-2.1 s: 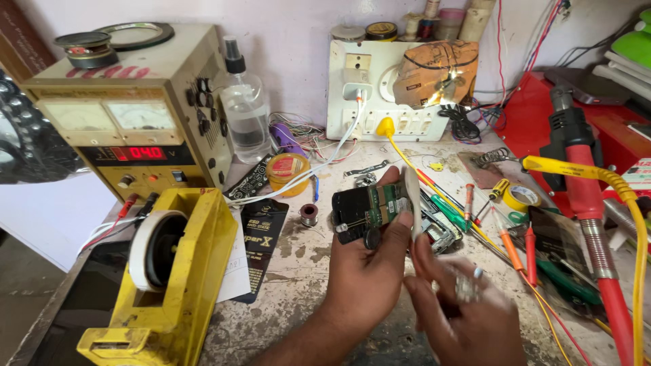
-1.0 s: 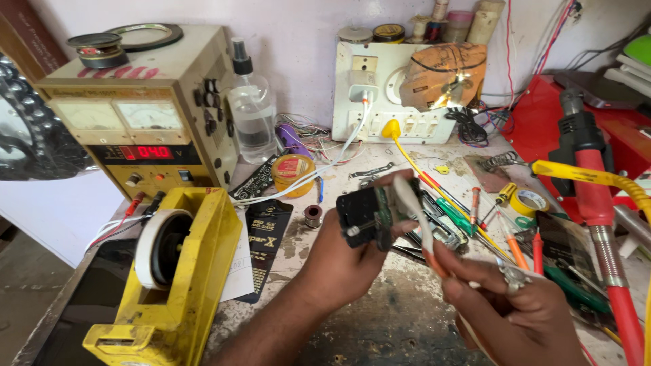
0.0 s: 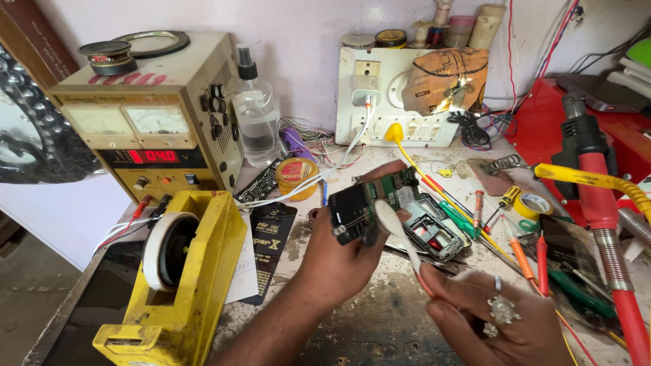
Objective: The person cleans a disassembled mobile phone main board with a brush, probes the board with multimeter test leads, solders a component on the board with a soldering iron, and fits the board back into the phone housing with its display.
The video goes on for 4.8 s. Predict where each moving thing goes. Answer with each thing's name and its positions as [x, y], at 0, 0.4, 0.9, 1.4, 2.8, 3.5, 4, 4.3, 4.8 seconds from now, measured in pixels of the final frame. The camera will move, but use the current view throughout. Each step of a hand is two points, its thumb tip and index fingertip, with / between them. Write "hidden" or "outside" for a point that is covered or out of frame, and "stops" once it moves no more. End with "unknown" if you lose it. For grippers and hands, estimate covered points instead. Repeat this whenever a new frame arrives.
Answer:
green phone main board with attached display: [371, 200] [365, 198] [366, 196] [382, 201] [432, 226] [427, 226] [421, 223] [426, 227] [429, 234]
white and orange toothbrush: [425, 285] [425, 292] [446, 293] [506, 239] [538, 233] [539, 223] [555, 227] [543, 232] [522, 229]
left hand: [389, 224]/[410, 203] [386, 220]/[404, 188] [391, 224]/[399, 175] [398, 222]/[423, 192] [423, 259]/[464, 233] [426, 256]/[463, 224] [417, 251]/[457, 230] [419, 257]/[458, 241] [422, 256]/[459, 241]
right hand: [436, 314]/[429, 274] [430, 313]/[426, 275] [466, 324]/[456, 284] [527, 258]/[521, 229] [533, 248]/[510, 233] [539, 231]/[525, 217] [578, 229]/[562, 220] [559, 234]/[545, 217] [527, 241]/[515, 217]

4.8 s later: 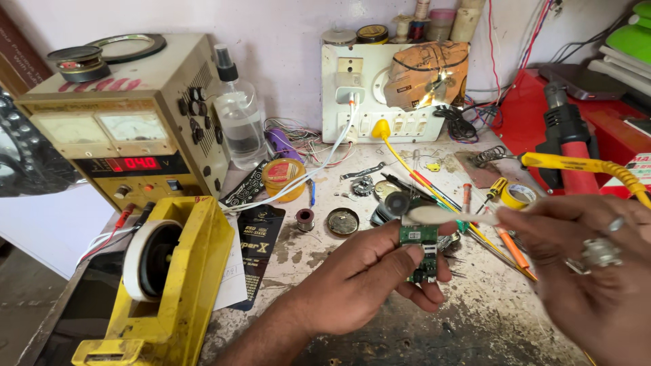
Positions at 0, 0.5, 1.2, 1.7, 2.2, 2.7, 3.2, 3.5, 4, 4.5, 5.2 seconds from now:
green phone main board with attached display: [418, 230] [421, 229] [398, 200] [402, 199] [409, 201] [414, 199] [410, 196] [411, 199] [410, 198] [415, 197] [408, 196]
white and orange toothbrush: [509, 221] [526, 213] [524, 232] [512, 233] [496, 238] [503, 232] [512, 223] [503, 224] [501, 225] [488, 228] [498, 221]
left hand: [412, 251]/[448, 235] [414, 254]/[450, 238] [388, 219]/[432, 196] [397, 217]/[435, 209] [403, 221]/[441, 214] [406, 218]/[439, 222] [403, 215]/[438, 215] [403, 216]/[437, 216] [402, 218]/[439, 219] [407, 215]/[441, 219] [401, 214]/[436, 219]
right hand: [515, 232]/[502, 208] [541, 230]/[532, 212] [544, 234]/[529, 223] [526, 245]/[507, 227] [517, 250]/[502, 232] [524, 241]/[499, 223] [521, 229]/[498, 212] [514, 239]/[492, 222] [516, 233]/[498, 215] [515, 234]/[496, 217] [521, 230]/[494, 212]

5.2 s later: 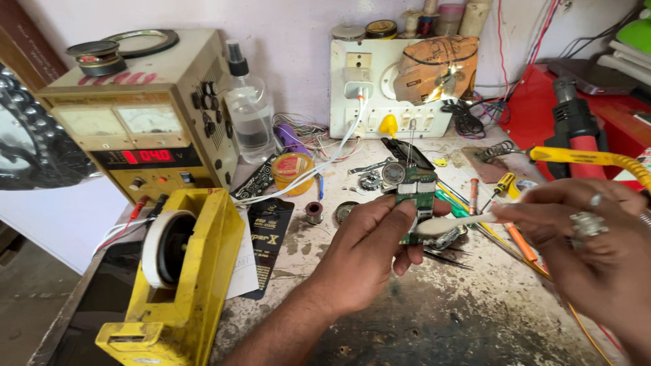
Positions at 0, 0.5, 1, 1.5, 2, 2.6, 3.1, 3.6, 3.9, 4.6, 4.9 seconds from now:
green phone main board with attached display: [416, 190] [425, 197] [387, 167] [386, 170] [370, 191] [376, 205] [384, 205] [382, 205] [385, 208] [381, 204] [371, 197]
white and orange toothbrush: [506, 216] [478, 232] [512, 232] [506, 235] [476, 236] [437, 260] [438, 258] [436, 259] [438, 258] [434, 266] [430, 269]
left hand: [409, 207]/[444, 213] [418, 214]/[450, 220] [391, 185]/[424, 155] [400, 196]/[425, 154] [419, 218]/[407, 166] [427, 228]/[407, 182] [426, 231]/[415, 196] [432, 226]/[411, 185] [430, 231]/[422, 197] [427, 222]/[415, 186] [417, 217]/[399, 175]
right hand: [528, 225]/[501, 207] [500, 251]/[479, 230] [522, 252]/[526, 223] [516, 256]/[516, 222] [486, 261]/[494, 222] [429, 288]/[433, 244] [432, 286]/[435, 247] [434, 284]/[438, 241] [436, 292]/[439, 248] [433, 291]/[437, 249] [428, 290]/[430, 245]

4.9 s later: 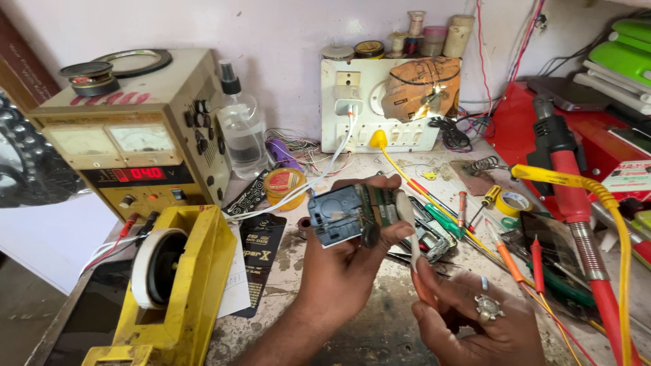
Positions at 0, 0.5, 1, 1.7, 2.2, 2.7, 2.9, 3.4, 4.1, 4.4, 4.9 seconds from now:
green phone main board with attached display: [362, 211] [361, 211] [369, 217] [350, 191] [329, 189] [339, 195] [338, 198] [324, 188] [334, 181] [341, 189] [368, 216]
white and orange toothbrush: [422, 283] [421, 275] [427, 267] [466, 286] [424, 322] [424, 279] [423, 275] [417, 282] [446, 288] [451, 276] [423, 267]
left hand: [408, 231]/[390, 189] [405, 230]/[387, 187] [413, 240]/[400, 200] [386, 220]/[388, 169] [374, 207]/[379, 177] [369, 205]/[380, 174] [371, 206]/[381, 176] [358, 195]/[367, 168] [367, 194]/[379, 181] [369, 203]/[375, 176] [404, 227]/[402, 189]
right hand: [420, 304]/[421, 258] [422, 305]/[421, 263] [422, 296]/[424, 252] [470, 313]/[493, 251] [440, 305]/[449, 289] [425, 298]/[430, 257] [418, 288]/[426, 248] [417, 302]/[414, 259] [449, 305]/[451, 259] [451, 295]/[467, 243] [414, 293]/[437, 236]

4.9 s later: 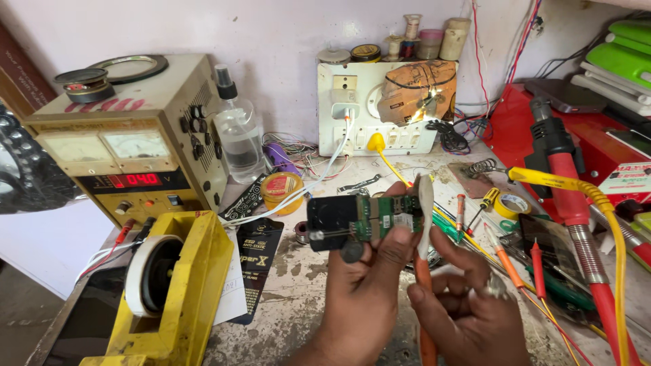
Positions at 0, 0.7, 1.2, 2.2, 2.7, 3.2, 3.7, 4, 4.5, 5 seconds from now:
green phone main board with attached display: [366, 220] [368, 219] [369, 221] [371, 221] [345, 195] [338, 188] [369, 216] [375, 216] [373, 218] [385, 225]
white and orange toothbrush: [422, 270] [413, 281] [412, 282] [411, 283] [428, 267] [417, 295] [411, 283] [408, 284] [407, 282] [413, 269]
left hand: [402, 231]/[400, 192] [409, 239]/[400, 207] [409, 239]/[398, 205] [409, 238]/[400, 204] [373, 212]/[380, 184] [374, 213]/[377, 180] [404, 240]/[398, 202] [392, 236]/[402, 221] [389, 239]/[391, 202] [396, 244]/[397, 208]
right hand: [414, 296]/[436, 239] [414, 308]/[430, 251] [415, 312]/[427, 248] [404, 305]/[425, 244] [427, 308]/[454, 253] [419, 323]/[421, 269] [409, 305]/[420, 251] [406, 308]/[414, 253] [409, 309]/[417, 252] [418, 303]/[419, 255]

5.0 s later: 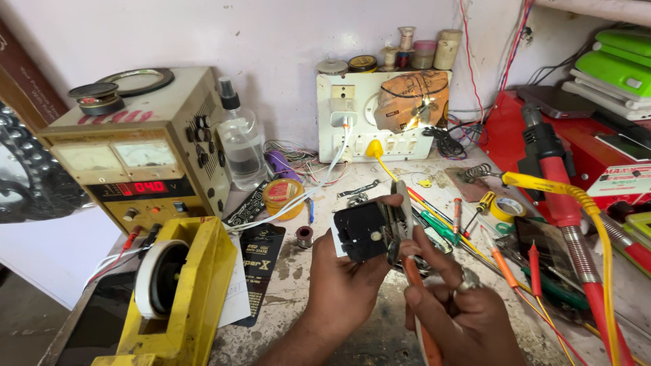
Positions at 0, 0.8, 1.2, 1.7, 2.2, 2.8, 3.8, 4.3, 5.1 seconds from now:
green phone main board with attached display: [384, 229] [371, 222] [372, 216] [368, 214] [353, 199] [352, 206] [382, 206] [384, 204] [357, 293]
white and orange toothbrush: [413, 272] [408, 273] [410, 285] [405, 273] [468, 213] [462, 235] [453, 224] stops
left hand: [395, 247]/[395, 212] [399, 241]/[387, 203] [399, 237]/[388, 200] [399, 237]/[386, 198] [385, 227]/[394, 182] [382, 235]/[392, 186] [380, 249]/[389, 223] [382, 247]/[385, 236] [359, 280]/[353, 261]
right hand: [418, 307]/[419, 259] [418, 315]/[420, 264] [406, 312]/[414, 257] [408, 301]/[412, 255] [463, 236]/[489, 251] [464, 240]/[479, 237] [432, 276]/[427, 250] [430, 275]/[424, 250] [394, 319]/[372, 290]

